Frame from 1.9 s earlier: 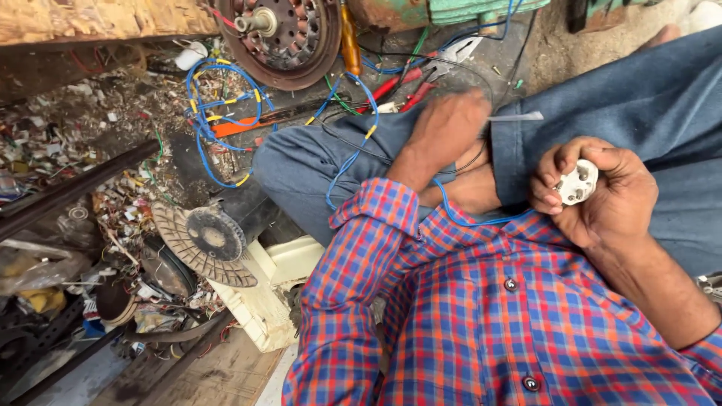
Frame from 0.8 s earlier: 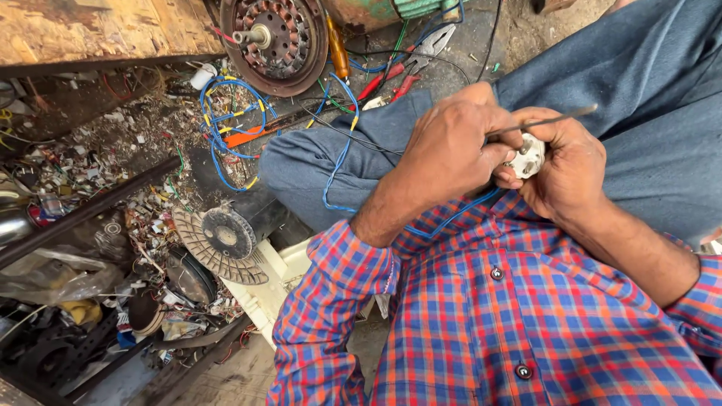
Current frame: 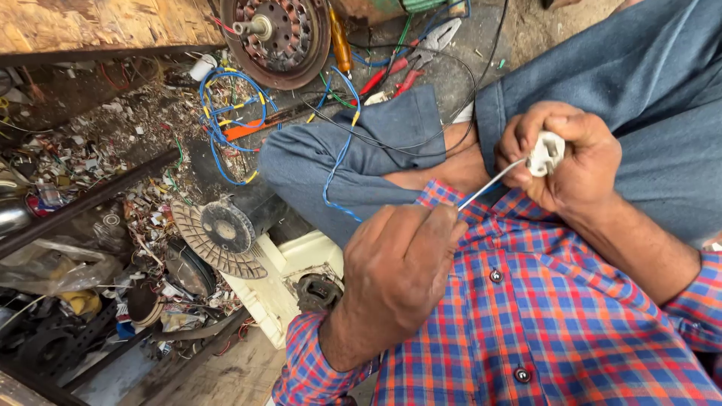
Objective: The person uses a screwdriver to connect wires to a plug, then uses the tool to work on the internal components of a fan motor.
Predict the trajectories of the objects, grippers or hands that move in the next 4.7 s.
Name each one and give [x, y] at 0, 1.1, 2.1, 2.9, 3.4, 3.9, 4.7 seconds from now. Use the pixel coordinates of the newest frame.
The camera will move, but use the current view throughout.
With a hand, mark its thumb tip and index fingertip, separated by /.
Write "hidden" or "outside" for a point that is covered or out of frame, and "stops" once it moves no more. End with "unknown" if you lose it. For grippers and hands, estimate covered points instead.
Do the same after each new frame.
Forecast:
white electrical plug: [546, 153] [530, 150] [519, 149] [520, 148] [520, 150] [515, 149] [508, 151]
thin screwdriver: [476, 194] [489, 180] [495, 160] [476, 163] [470, 165] hidden hidden
left hand: [455, 230]/[456, 200] [480, 213]/[470, 190] [495, 189]/[495, 162] [475, 178]/[483, 146] [487, 187]/[489, 139] [471, 178]/[461, 169] [466, 170]/[459, 166]
right hand: [563, 120]/[534, 156] [541, 116]/[517, 143] [531, 120]/[506, 138] [533, 120]/[508, 136] [534, 121]/[509, 136] [524, 118]/[505, 136] [513, 110]/[503, 140]

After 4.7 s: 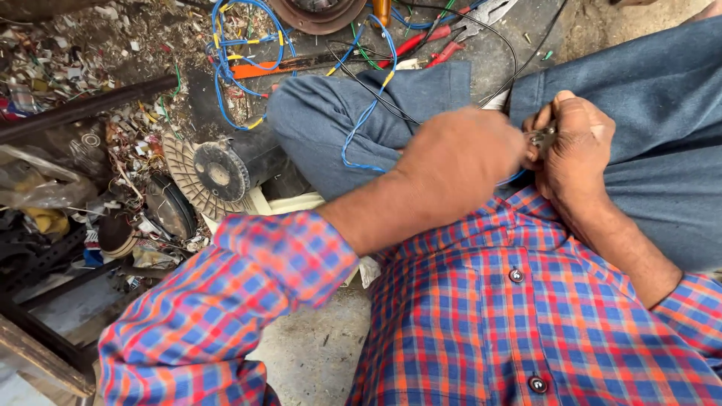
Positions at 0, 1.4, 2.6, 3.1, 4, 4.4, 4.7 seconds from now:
white electrical plug: [543, 140] [539, 140] [554, 136] [635, 136] [600, 110] [608, 102] [613, 115]
thin screwdriver: hidden hidden [523, 79] [556, 26] [636, 199] [645, 192] [570, 210]
left hand: [501, 151]/[493, 145] [485, 167]/[478, 159] [496, 111]/[494, 104] [535, 27]/[530, 33] [610, 153]/[628, 123] [617, 144]/[632, 119] [606, 157]/[613, 127]
right hand: [562, 95]/[540, 127] [562, 102]/[540, 106] [577, 98]/[556, 102] [687, 88]/[633, 121] [649, 101]/[586, 104] [661, 95]/[598, 95] [704, 79]/[618, 94]

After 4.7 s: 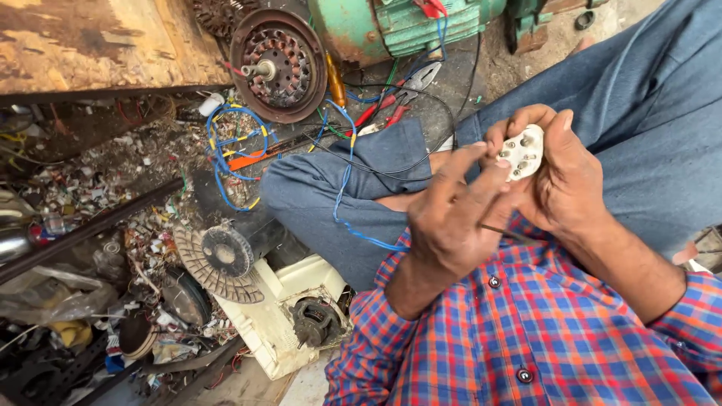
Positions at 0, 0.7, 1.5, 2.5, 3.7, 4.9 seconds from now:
white electrical plug: [521, 152] [493, 152] [494, 154] [503, 150] [509, 121] [508, 149]
thin screwdriver: [499, 231] [482, 202] [435, 201] [463, 202] [485, 185] [470, 178]
blue twisted wire with yellow tape: [344, 180] [344, 180] [344, 180] [344, 180] [336, 201] [345, 178]
left hand: [513, 185]/[506, 163] [500, 183]/[496, 155] [482, 185]/[471, 152] [499, 179]/[492, 151] [491, 163]/[478, 150] [468, 202]/[456, 184]
right hand: [572, 117]/[520, 137] [518, 141]/[476, 122] [528, 160]/[490, 117] [542, 153]/[494, 112] [541, 96]/[512, 118] [522, 117]/[502, 136]

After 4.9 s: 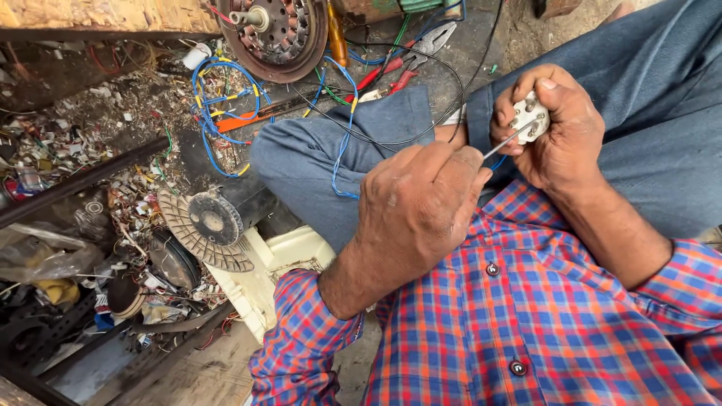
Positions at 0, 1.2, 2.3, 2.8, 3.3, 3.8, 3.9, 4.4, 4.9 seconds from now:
white electrical plug: [530, 118] [524, 118] [518, 121] [512, 123] [503, 128] stops
thin screwdriver: [494, 151] [509, 149] [515, 137] [496, 139] [479, 149] [480, 142] [489, 139] [495, 132] [473, 146]
left hand: [488, 179]/[477, 158] [493, 179]/[486, 167] [513, 182]/[509, 129] [473, 167]/[470, 158] [478, 174]/[476, 152] [465, 145]/[458, 139] [458, 162]/[452, 163] [474, 174]/[472, 165] [475, 161]/[470, 139]
right hand: [551, 81]/[525, 102] [544, 79]/[519, 100] [533, 90]/[509, 101] [525, 94]/[505, 102] [516, 99]/[497, 108] stops

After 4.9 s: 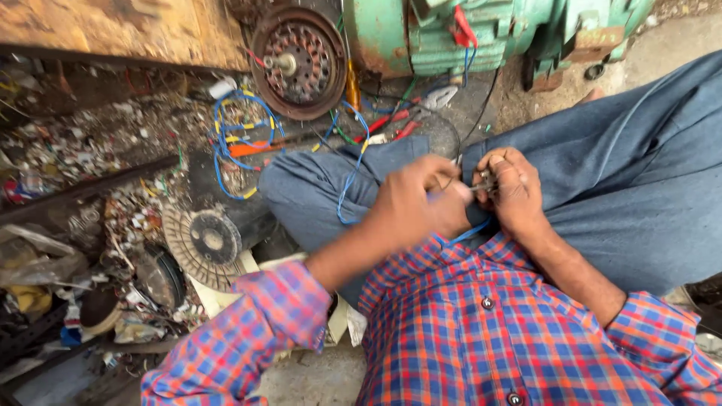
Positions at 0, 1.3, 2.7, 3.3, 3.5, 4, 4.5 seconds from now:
white electrical plug: [489, 184] [493, 182] [499, 173] [499, 177] stops
left hand: [461, 203]/[459, 184] [456, 197]/[445, 185] [434, 211]/[439, 190] [437, 212]/[441, 195] [437, 214]/[443, 194] [454, 207]/[461, 181] [453, 201]/[463, 161]
right hand: [497, 158]/[483, 166] [499, 158]/[487, 163] [512, 148]/[494, 161] [509, 150]/[492, 158] [509, 150]/[492, 159] [506, 151]/[489, 158] [500, 155]/[485, 161]

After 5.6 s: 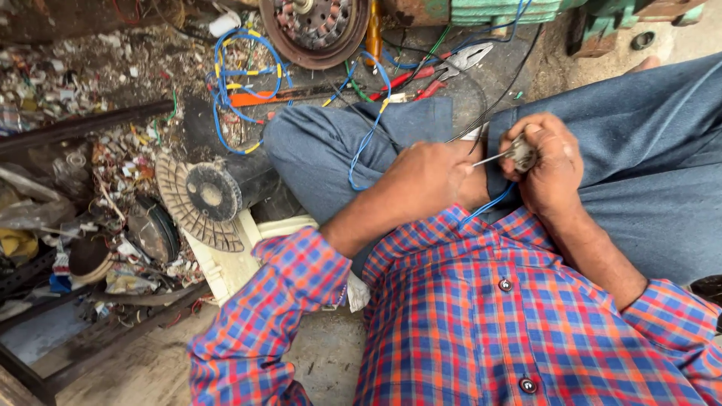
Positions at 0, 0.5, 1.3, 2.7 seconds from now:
white electrical plug: [520, 153] [525, 148] [525, 152] [526, 140]
thin screwdriver: [481, 162] [492, 153] [487, 154] [467, 140]
left hand: [467, 165]/[467, 156] [465, 169]/[458, 163] [471, 156]/[460, 147] [442, 163]/[439, 157]
right hand: [536, 129]/[517, 133] [536, 126]/[518, 131] [537, 126]/[521, 130] [542, 122]/[529, 113]

